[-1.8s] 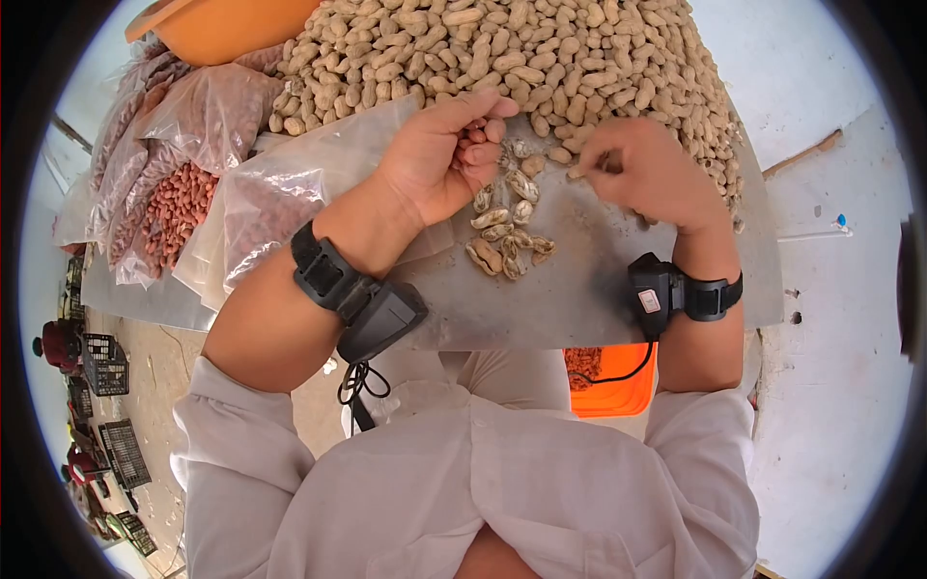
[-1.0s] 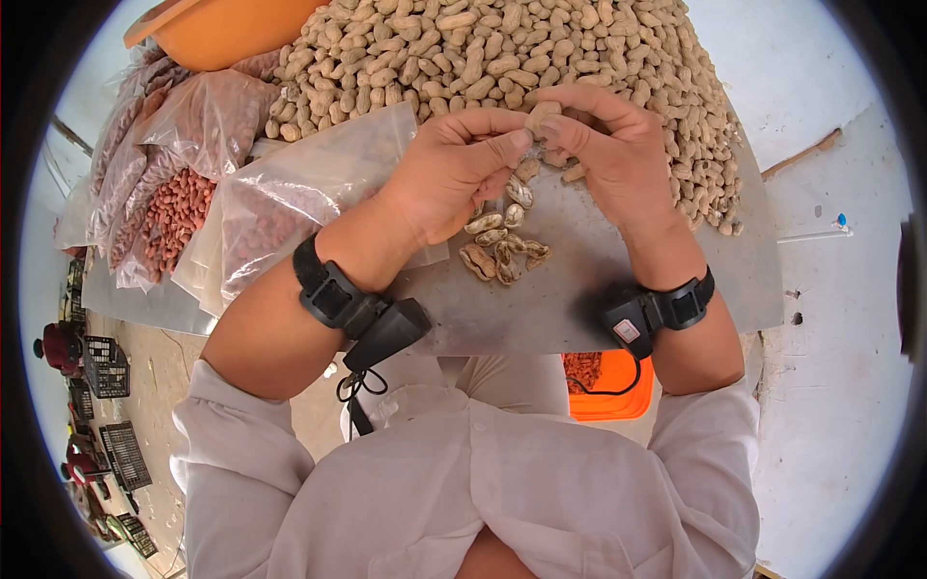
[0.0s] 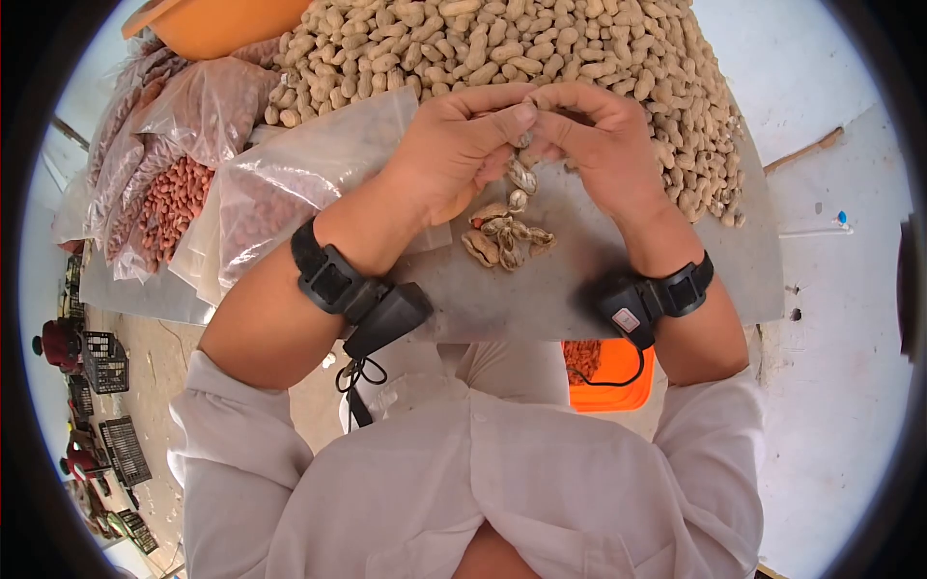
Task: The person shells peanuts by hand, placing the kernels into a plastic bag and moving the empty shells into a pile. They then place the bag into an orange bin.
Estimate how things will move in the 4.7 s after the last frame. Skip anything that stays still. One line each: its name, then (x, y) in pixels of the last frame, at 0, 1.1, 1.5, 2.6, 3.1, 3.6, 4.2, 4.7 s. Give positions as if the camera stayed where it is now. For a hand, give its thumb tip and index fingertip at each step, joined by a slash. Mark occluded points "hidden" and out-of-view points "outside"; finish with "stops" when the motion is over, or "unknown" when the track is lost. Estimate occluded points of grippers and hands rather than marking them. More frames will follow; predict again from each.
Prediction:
left hand: (528, 109)/(540, 103) (514, 89)/(521, 107) (499, 86)/(518, 105) (457, 67)/(477, 72) (461, 68)/(481, 75) (461, 69)/(480, 74) (489, 84)/(510, 107) (490, 83)/(511, 97)
right hand: (540, 121)/(530, 107) (548, 116)/(544, 92) (546, 116)/(541, 94) (512, 216)/(491, 209) (498, 202)/(491, 197) (482, 236)/(470, 230) (546, 108)/(539, 92) (590, 137)/(571, 127)

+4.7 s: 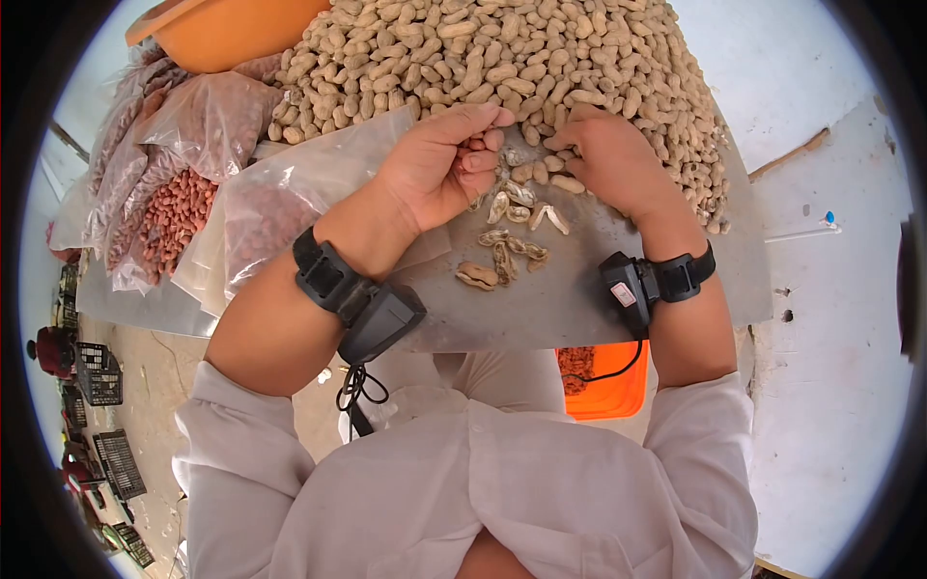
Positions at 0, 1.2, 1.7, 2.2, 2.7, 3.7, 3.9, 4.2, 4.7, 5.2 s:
peanut pod: (562, 151) (524, 114) (512, 118) (518, 113) (527, 130) (524, 134) (528, 125) (513, 158) hidden hidden
peanut pod: hidden hidden hidden hidden hidden hidden hidden (551, 165) (546, 161) (527, 121)
handful of red peanut kernels: (471, 146) (472, 127) (472, 128) (473, 129) (492, 140) (488, 142) (474, 126) (467, 121) hidden hidden
left hand: (489, 107)/(508, 120) (515, 124)/(519, 113) (516, 124)/(513, 119) (511, 122)/(516, 121) (526, 146)/(536, 116) (515, 147)/(529, 117) (512, 133)/(525, 110) (508, 125)/(518, 111) (507, 122)/(509, 120) (519, 129)/(525, 125)
right hand: (580, 154)/(562, 145) (544, 118)/(526, 102) (520, 140)/(513, 135) (530, 126)/(513, 140) (550, 112)/(528, 119) (545, 118)/(527, 122) (551, 148)/(524, 133) (555, 172)/(549, 156) (552, 163)/(550, 155) (541, 134)/(528, 110)

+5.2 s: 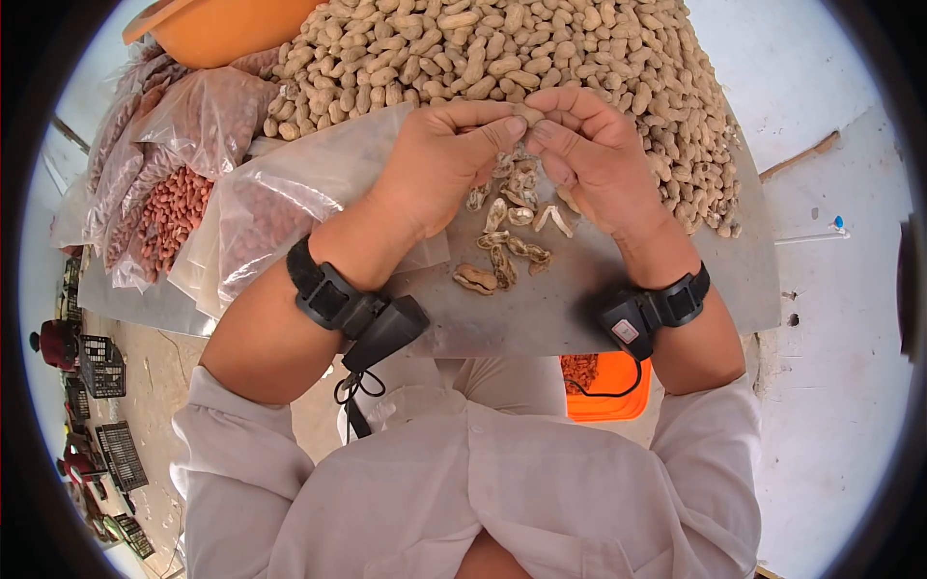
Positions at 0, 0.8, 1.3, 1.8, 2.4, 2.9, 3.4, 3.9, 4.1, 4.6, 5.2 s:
peanut pod: (568, 200) (568, 200) (568, 200) (568, 200) (568, 200) (568, 200) (567, 195) (535, 139) (533, 144) (549, 136) (534, 137)
left hand: (520, 125)/(527, 120) (512, 136)/(513, 130) (511, 135)/(515, 129) (517, 143)/(512, 136) (511, 138)/(521, 126) (506, 150)/(511, 141) (510, 164)/(504, 152) (524, 149)/(521, 139) (521, 153)/(521, 147) (531, 140)/(537, 126) (539, 146)/(541, 134)
right hand: (543, 130)/(530, 104) (533, 145)/(534, 129) (533, 142)/(531, 131) (535, 127)/(524, 130) (555, 117)/(535, 104) (576, 114)/(558, 111) (581, 198)/(585, 183) (540, 156)/(546, 148) (543, 160)/(546, 152) (550, 135)/(546, 138) (540, 156)/(525, 149)

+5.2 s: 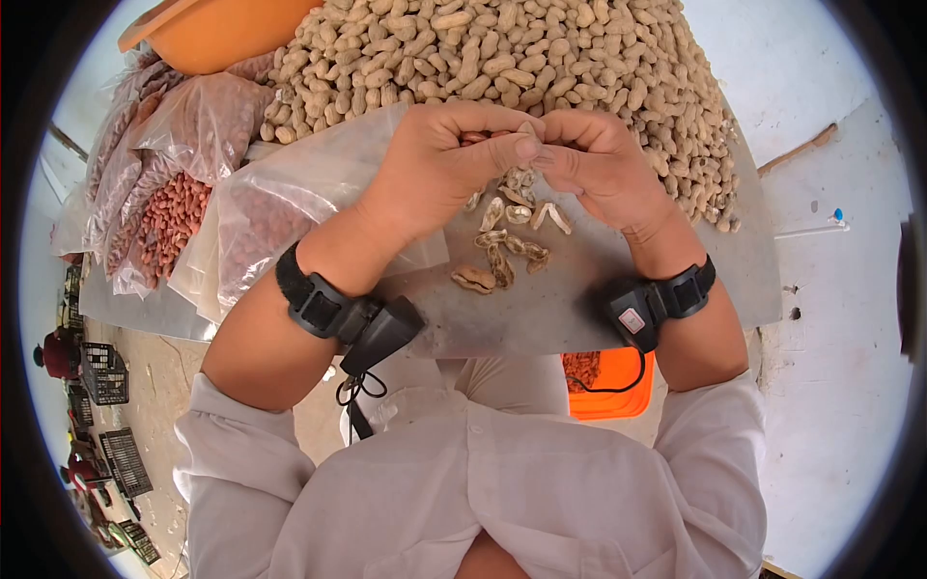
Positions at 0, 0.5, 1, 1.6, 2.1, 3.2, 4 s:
peanut pod: (527, 135) (522, 136) (516, 118) (524, 126) (519, 128) (521, 113) (505, 124)
left hand: (533, 144)/(535, 132) (527, 147)/(530, 150) (520, 123)/(530, 110) (529, 145)/(533, 152) (533, 150)/(533, 148) (514, 121)/(529, 120) (502, 136)/(495, 146)
right hand: (534, 153)/(520, 147) (520, 161)/(522, 139) (536, 135)/(515, 126) (519, 157)/(503, 110) (517, 152)/(501, 119) (535, 127)/(518, 96) (516, 140)/(518, 127)

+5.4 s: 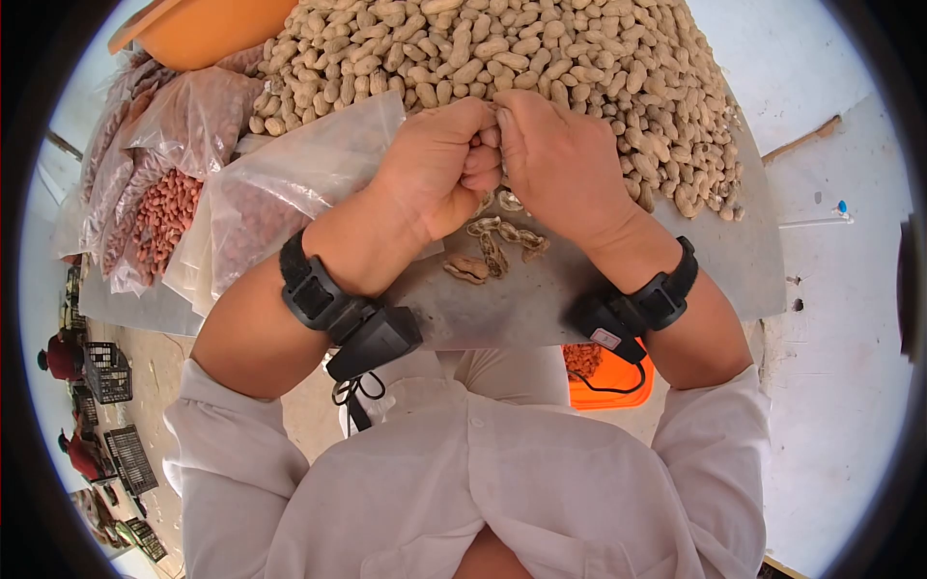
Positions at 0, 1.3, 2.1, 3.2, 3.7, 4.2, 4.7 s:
left hand: (492, 116)/(480, 127) (490, 112)/(482, 134) (490, 109)/(484, 121) (517, 113)/(525, 118) (508, 110)/(506, 120) (498, 115)/(490, 127) (503, 127)/(493, 135)
right hand: (506, 126)/(521, 126) (508, 113)/(503, 103) (511, 113)/(503, 99) (531, 99)/(506, 93) (525, 110)/(505, 93) (518, 116)/(507, 105) (507, 118)/(512, 121)

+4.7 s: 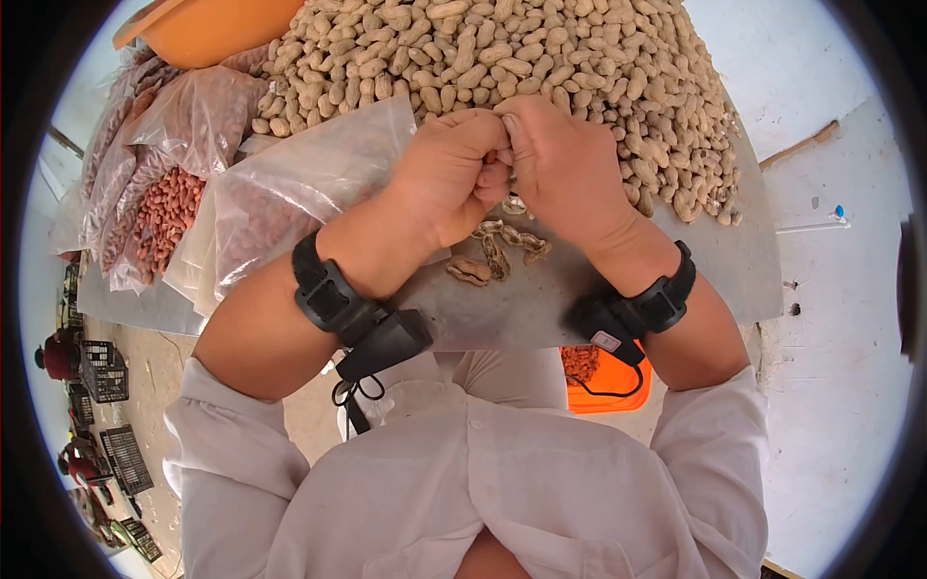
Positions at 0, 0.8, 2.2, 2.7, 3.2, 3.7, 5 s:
left hand: (508, 132)/(498, 139) (505, 120)/(497, 129) (507, 125)/(502, 132) (510, 113)/(512, 128) (523, 131)/(533, 107) (504, 123)/(518, 145) (489, 134)/(478, 138)
right hand: (512, 123)/(517, 125) (523, 111)/(512, 102) (537, 96)/(518, 107) (520, 107)/(505, 100) (583, 82)/(558, 70) (480, 139)/(459, 119) (561, 113)/(549, 103)

